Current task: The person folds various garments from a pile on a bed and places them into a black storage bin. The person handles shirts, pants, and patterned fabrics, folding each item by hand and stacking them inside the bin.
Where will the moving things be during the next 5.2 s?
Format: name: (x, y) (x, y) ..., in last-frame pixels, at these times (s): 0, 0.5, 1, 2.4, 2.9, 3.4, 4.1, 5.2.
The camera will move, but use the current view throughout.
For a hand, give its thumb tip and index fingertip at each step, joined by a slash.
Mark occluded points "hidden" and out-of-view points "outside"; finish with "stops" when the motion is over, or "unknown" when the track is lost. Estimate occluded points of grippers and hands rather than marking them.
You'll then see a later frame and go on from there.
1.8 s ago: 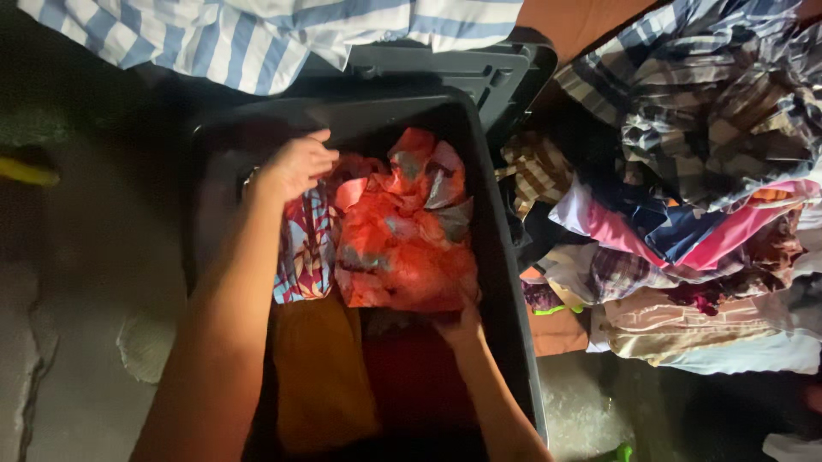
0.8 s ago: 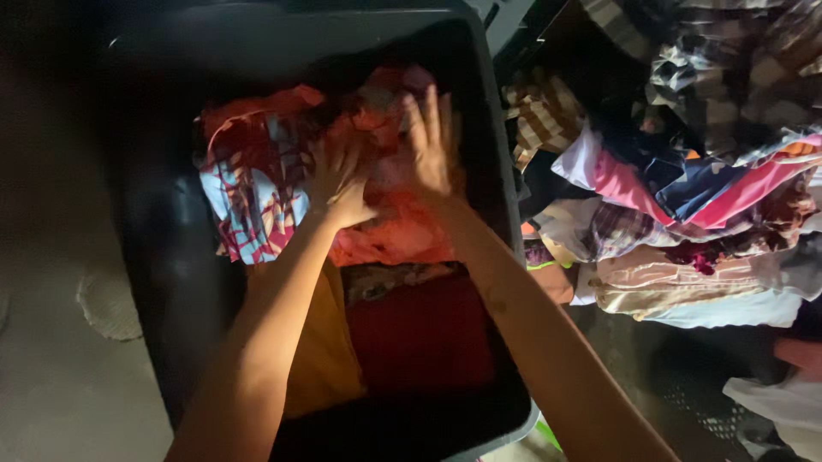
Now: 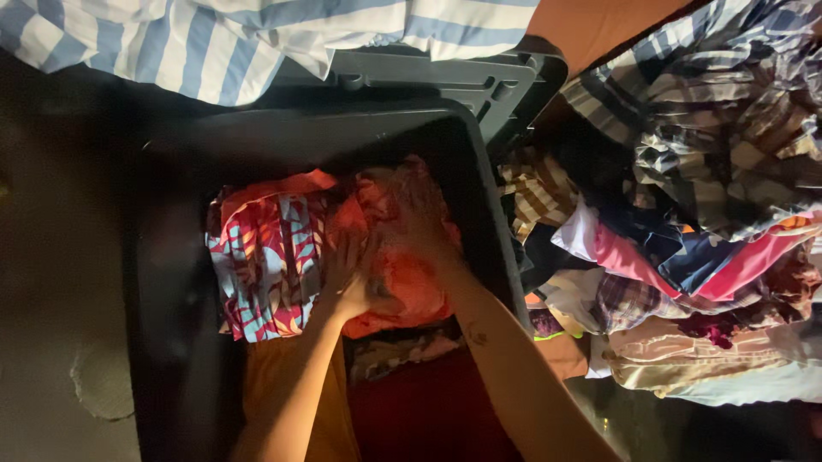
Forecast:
orange floral garment: (392, 250) (407, 234) (401, 214) (429, 224) stops
left hand: (403, 309)/(374, 229) (407, 285)/(386, 222) (409, 294)/(384, 239) (556, 401)/(592, 360) outside/(707, 455) (721, 461)/(734, 421) outside outside
right hand: (381, 212)/(396, 172) (413, 266)/(431, 233) (418, 274)/(431, 239) (575, 383)/(567, 356) outside/(674, 444) (758, 460)/(721, 418) outside outside

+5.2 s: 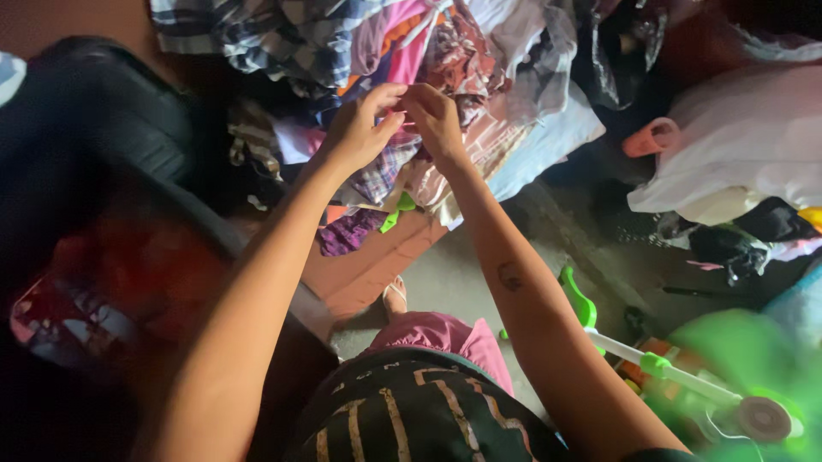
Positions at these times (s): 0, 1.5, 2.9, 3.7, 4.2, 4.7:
brown floral garment: (460, 58) (460, 58) (436, 91) (497, 36) (451, 63) (228, 230)
left hand: (400, 115)/(401, 89) (325, 161)/(327, 134) (385, 127)/(390, 104) (386, 128)/(389, 108) (360, 125)/(385, 123) (179, 206)/(224, 181)
right hand: (406, 101)/(398, 96) (398, 149)/(396, 143) (470, 100)/(461, 103) (571, 36)/(564, 25) (498, 41)/(490, 24) (236, 245)/(226, 191)

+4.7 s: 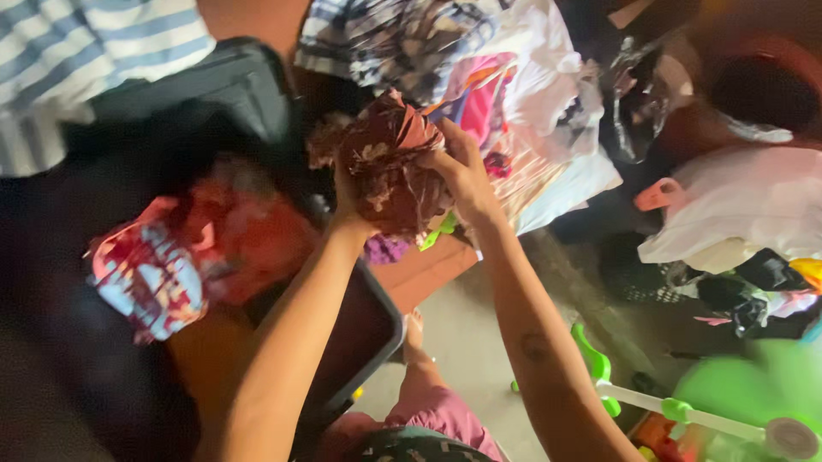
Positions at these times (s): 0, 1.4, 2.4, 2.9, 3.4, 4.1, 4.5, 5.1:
brown floral garment: (392, 164) (264, 256) (180, 275) (150, 273) (144, 249) (156, 243) (193, 253) (236, 207)
left hand: (354, 143)/(390, 131) (222, 232)/(281, 208) (144, 239)/(214, 233) (122, 233)/(192, 224) (157, 201)/(207, 208) (150, 204)/(203, 212) (188, 206)/(235, 214) (221, 175)/(248, 193)
right hand: (427, 157)/(421, 122) (261, 246)/(267, 233) (172, 276)/(201, 258) (122, 284)/(153, 254) (99, 267)/(145, 239) (133, 253)/(164, 234) (184, 259)/(215, 234) (189, 255)/(199, 224)

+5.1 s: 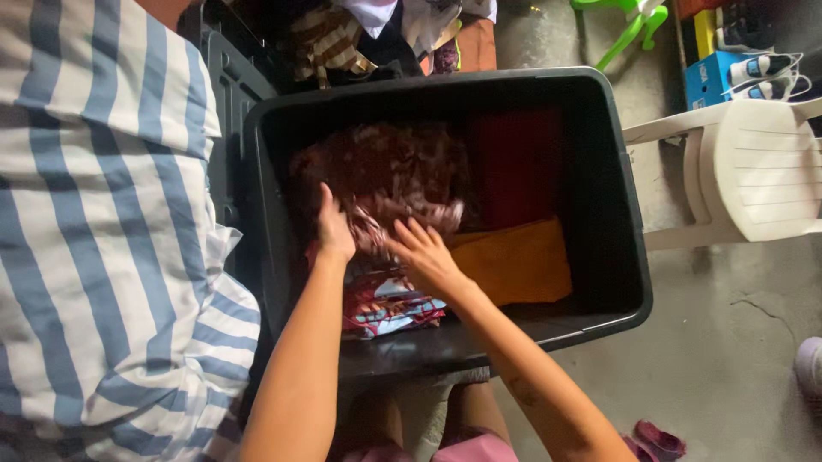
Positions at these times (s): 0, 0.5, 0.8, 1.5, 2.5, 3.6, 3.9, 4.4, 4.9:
brown floral garment: (385, 186) (384, 192) (380, 178) (390, 125) (384, 162) (373, 182) (375, 183) (368, 195) (371, 187)
left hand: (326, 186)/(351, 179) (384, 213)/(344, 181) (364, 215)/(365, 193) (393, 138)/(396, 91) (363, 159)/(340, 127) (369, 209)/(348, 150) (369, 212)/(348, 154) (358, 206)/(341, 152) (363, 238)/(342, 185)
right hand: (408, 261)/(384, 233) (428, 241)/(417, 207) (414, 211)/(413, 172) (405, 151)/(414, 108) (420, 185)/(446, 155) (356, 184)/(371, 135) (364, 198)/(374, 140) (402, 203)/(417, 168) (485, 179)/(496, 154)

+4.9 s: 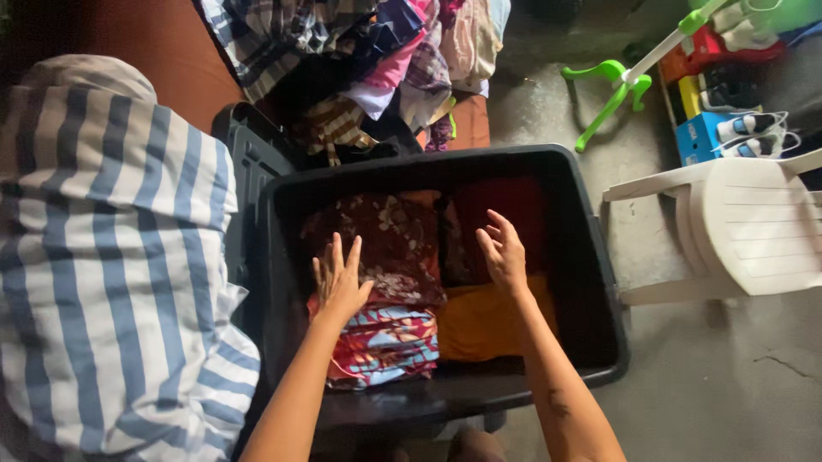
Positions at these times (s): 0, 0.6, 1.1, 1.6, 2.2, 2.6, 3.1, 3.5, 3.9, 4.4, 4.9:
left hand: (373, 283)/(356, 236) (443, 343)/(418, 299) (509, 348)/(500, 298) (514, 353)/(497, 301) (496, 277)/(466, 252) (577, 237)/(539, 217) (617, 213)/(568, 191) (618, 174)/(571, 153) (616, 117)/(566, 104) outside outside
right hand: (480, 235)/(490, 214) (570, 298)/(569, 276) (588, 315)/(576, 287) (598, 329)/(581, 299) (587, 246)/(560, 236) (676, 238)/(639, 229) (696, 202)/(659, 198) (680, 152)/(642, 154) (666, 84)/(631, 89) outside outside

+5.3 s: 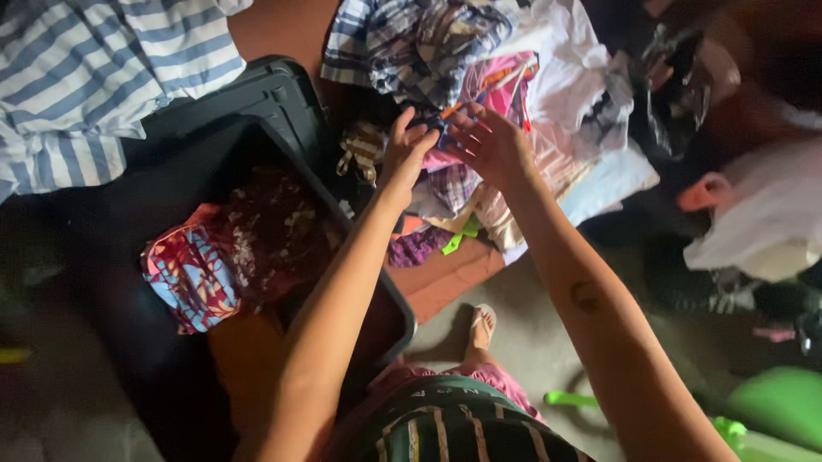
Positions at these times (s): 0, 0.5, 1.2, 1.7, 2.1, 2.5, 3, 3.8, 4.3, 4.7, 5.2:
blue and white plaid shirt: (414, 49) (414, 49) (414, 49) (421, 3) (412, 10) (399, 2) (411, 2) (431, 19) (400, 38) (348, 6) hidden
left hand: (434, 136)/(413, 111) (444, 75)/(410, 61) (455, 41)/(428, 22) (447, 15)/outside (444, 18)/outside (459, 16)/outside outside outside outside outside outside
right hand: (485, 110)/(473, 108) (535, 33)/(518, 37) (504, 22)/(485, 24) outside (474, 48)/(457, 5) (465, 3)/outside outside outside outside outside (455, 40)/(454, 12)

